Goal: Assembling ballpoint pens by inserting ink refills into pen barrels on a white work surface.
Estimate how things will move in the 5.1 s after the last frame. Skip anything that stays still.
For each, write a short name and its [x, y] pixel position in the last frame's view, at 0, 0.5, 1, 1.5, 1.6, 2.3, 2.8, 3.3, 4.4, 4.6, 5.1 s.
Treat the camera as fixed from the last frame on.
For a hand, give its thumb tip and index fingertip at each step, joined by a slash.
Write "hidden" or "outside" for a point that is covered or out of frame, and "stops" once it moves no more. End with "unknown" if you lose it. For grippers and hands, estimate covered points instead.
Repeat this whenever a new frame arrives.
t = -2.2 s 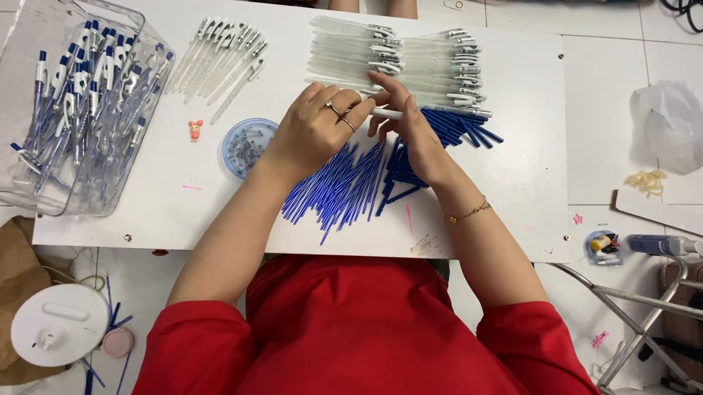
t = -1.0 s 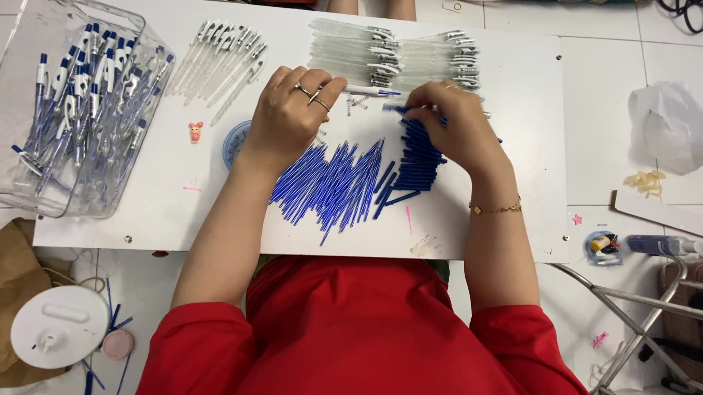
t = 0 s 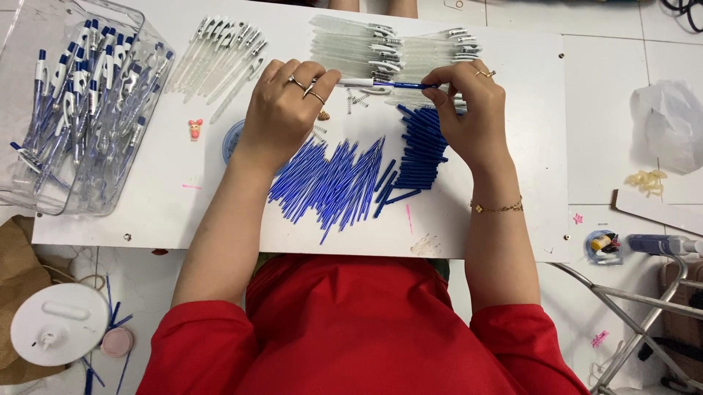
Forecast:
clear pen barrel with white clip: [330, 80] [334, 86] [340, 102] [65, 80] [62, 88] hidden hidden hidden hidden hidden hidden
clear pen barrel with white clip: [236, 91] [236, 91] [236, 91] [236, 91] [236, 91] [237, 96] [295, 97] [314, 108] [323, 110] [308, 95] [306, 91]
dark blue plastic tube: [415, 86] [404, 89] [379, 122] hidden hidden hidden hidden hidden hidden hidden hidden
small white plastic pen insert: hidden hidden hidden hidden hidden hidden [337, 136] [373, 108] hidden hidden hidden
left hand: [321, 97]/[335, 70] [326, 86]/[341, 77] [350, 97]/[360, 102] [62, 86]/[49, 77] [63, 87]/[60, 90] [247, 84]/[242, 78] [312, 95]/[315, 89] [329, 105]/[336, 100] [340, 107]/[346, 99] [320, 93]/[327, 89] [319, 90]/[324, 86]
right hand: [428, 91]/[427, 84] [417, 94]/[415, 88] [378, 130]/[385, 120] [415, 101]/[421, 106] [413, 104]/[419, 106] [320, 155]/[306, 134] [342, 139]/[341, 137] [384, 114]/[381, 110] [385, 102]/[386, 95] [373, 173]/[362, 160] [371, 143]/[369, 139]

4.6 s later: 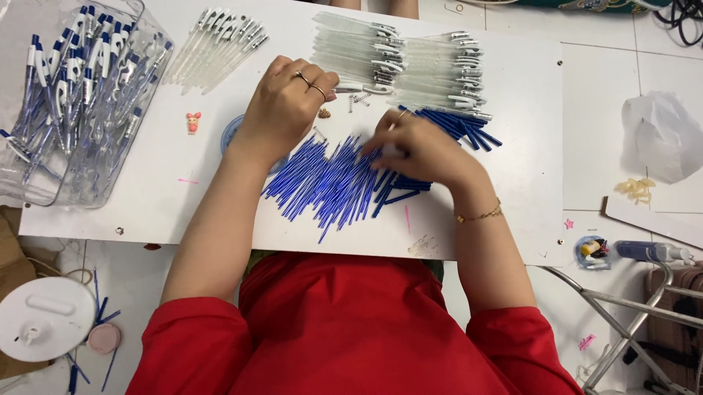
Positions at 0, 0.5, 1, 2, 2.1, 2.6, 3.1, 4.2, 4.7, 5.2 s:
clear pen barrel with white clip: [321, 84] [319, 80] [325, 84] [330, 91] [333, 93] [337, 96] [340, 97] [331, 89] stops
thin blue ink refill: hidden [395, 135] [417, 86] [411, 90] [404, 93] [375, 97] [361, 100] [352, 91] stops
left hand: [327, 85]/[334, 81] [326, 82]/[332, 78] [332, 89]/[338, 81] [340, 91]/[346, 86] [343, 96]/[349, 89] [346, 97]/[352, 91] [348, 98]/[355, 91] [334, 88]/[342, 84] [337, 91]/[345, 87] [338, 96]/[348, 89]
right hand: [376, 168]/[366, 155] [376, 138]/[375, 134] [405, 89]/[415, 81] [397, 93]/[406, 85] [392, 96]/[401, 88] [423, 83]/[394, 71] [404, 92]/[367, 94] [406, 110]/[407, 101] [408, 98]/[412, 89] [406, 103]/[407, 94]

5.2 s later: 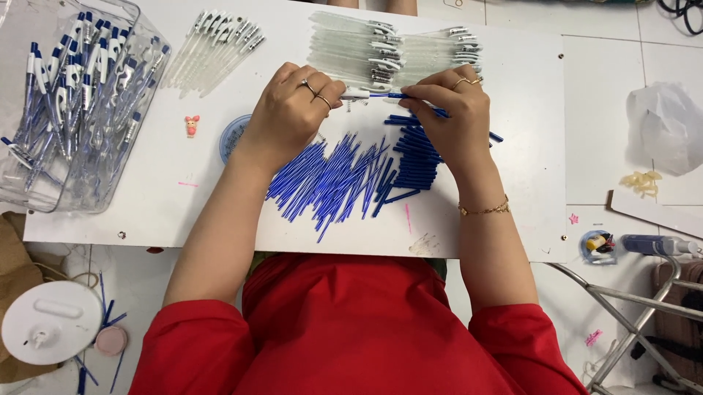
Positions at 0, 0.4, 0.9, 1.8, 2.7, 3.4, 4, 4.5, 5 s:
clear pen barrel with white clip: [327, 92] [330, 97] [347, 108] [49, 60] hidden hidden hidden hidden hidden
clear pen barrel with white clip: [233, 66] [233, 66] [233, 66] [233, 66] [241, 63] [286, 104] [270, 111] [272, 110] [294, 100]
dark blue plastic tube: [415, 101] [408, 102] [397, 114] hidden hidden hidden hidden hidden hidden
small white plastic pen insert: hidden hidden hidden [317, 131] [317, 131] [317, 131] [318, 132] [319, 124] [338, 114]
left hand: [334, 94]/[343, 86] [338, 94]/[345, 90] [361, 113]/[366, 105] [56, 68]/[42, 49] [240, 61]/[230, 63] [321, 109]/[302, 102] [286, 117]/[291, 108] [300, 121]/[289, 106] [317, 107]/[310, 94]
right hand: [403, 99]/[404, 90] [397, 99]/[398, 94] [379, 128]/[396, 74] [411, 112]/[407, 104] [402, 97]/[404, 89] [341, 134]/[334, 125] [328, 133]/[326, 130] [330, 122]/[331, 120] [346, 116]/[346, 115]

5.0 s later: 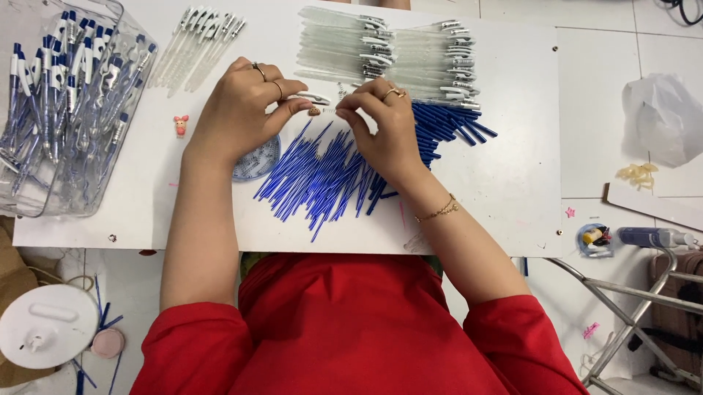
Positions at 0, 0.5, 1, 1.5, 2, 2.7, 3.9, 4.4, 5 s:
clear pen barrel with white clip: [286, 95] [293, 94] [307, 94] [292, 72] [298, 76] [304, 81] [312, 84] stops
thin blue ink refill: hidden hidden hidden [352, 175] [392, 91] [401, 72] [344, 84] stops
left hand: [311, 103]/[303, 89] [320, 106]/[311, 92] [330, 98]/[321, 89] [311, 71]/[300, 65] [316, 75]/[307, 72] [321, 80]/[314, 75] [331, 83]/[321, 76] stops
right hand: [341, 111]/[341, 111] [353, 106]/[352, 104] [374, 81]/[366, 89] [351, 171]/[345, 168] [394, 89]/[400, 82] [419, 67]/[420, 65] [424, 67]/[402, 54] [442, 58]/[412, 75] [415, 72]/[404, 74]

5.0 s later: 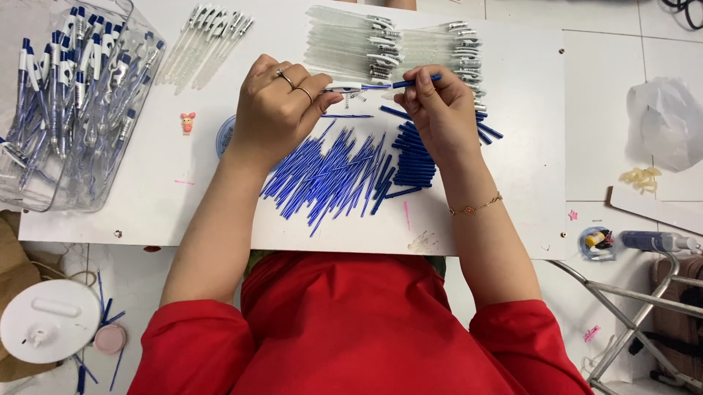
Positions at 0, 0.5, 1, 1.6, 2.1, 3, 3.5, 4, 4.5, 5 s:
clear pen barrel with white clip: [319, 87] [318, 86] [317, 85] [325, 95] [335, 103] [321, 86] [318, 81] [319, 82] [324, 90] [344, 106]
thin blue ink refill: [350, 87] [350, 87] [349, 86] [349, 98] [352, 106] [345, 95] [343, 88] [343, 90] [342, 94] hidden
dark blue plastic tube: [417, 81] [411, 87] [407, 88] [393, 102] [401, 113] [392, 104] [395, 99] [395, 102] [386, 106] hidden
left hand: [338, 86]/[328, 80] [338, 85]/[328, 79] [338, 84]/[328, 78] [346, 93]/[335, 90] [359, 107]/[353, 100] [342, 90]/[333, 79] [338, 81]/[329, 72] [340, 81]/[331, 72] [351, 88]/[338, 80] [374, 106]/[374, 98]
right hand: [420, 74]/[409, 76] [407, 86]/[395, 89] [408, 84]/[395, 89] [396, 98]/[385, 95] [404, 100]/[394, 99] [367, 109]/[365, 81] [392, 98]/[376, 91] [390, 102]/[374, 97] [386, 102]/[372, 84] [360, 154]/[372, 74]

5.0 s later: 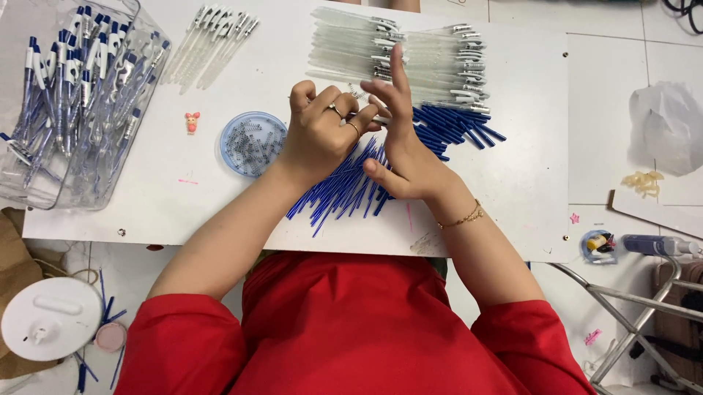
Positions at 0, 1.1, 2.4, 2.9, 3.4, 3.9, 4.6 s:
clear pen barrel with white clip: hidden hidden [347, 95] [352, 100] [349, 90] [329, 71] [324, 74]
small white plastic pen insert: hidden [352, 100] [402, 88] [401, 95] [399, 83] hidden hidden
left hand: [377, 110]/[377, 102] [207, 33]/[197, 28] [342, 100]/[354, 87] [345, 105]/[357, 92] [337, 96]/[348, 83] [323, 79]/[329, 71] [317, 80]/[321, 72]
right hand: [363, 157]/[374, 79] [362, 119]/[346, 101] [416, 78]/[427, 57] [417, 77]/[418, 85] [411, 81]/[419, 75] [403, 102]/[399, 93] [360, 156]/[357, 149]

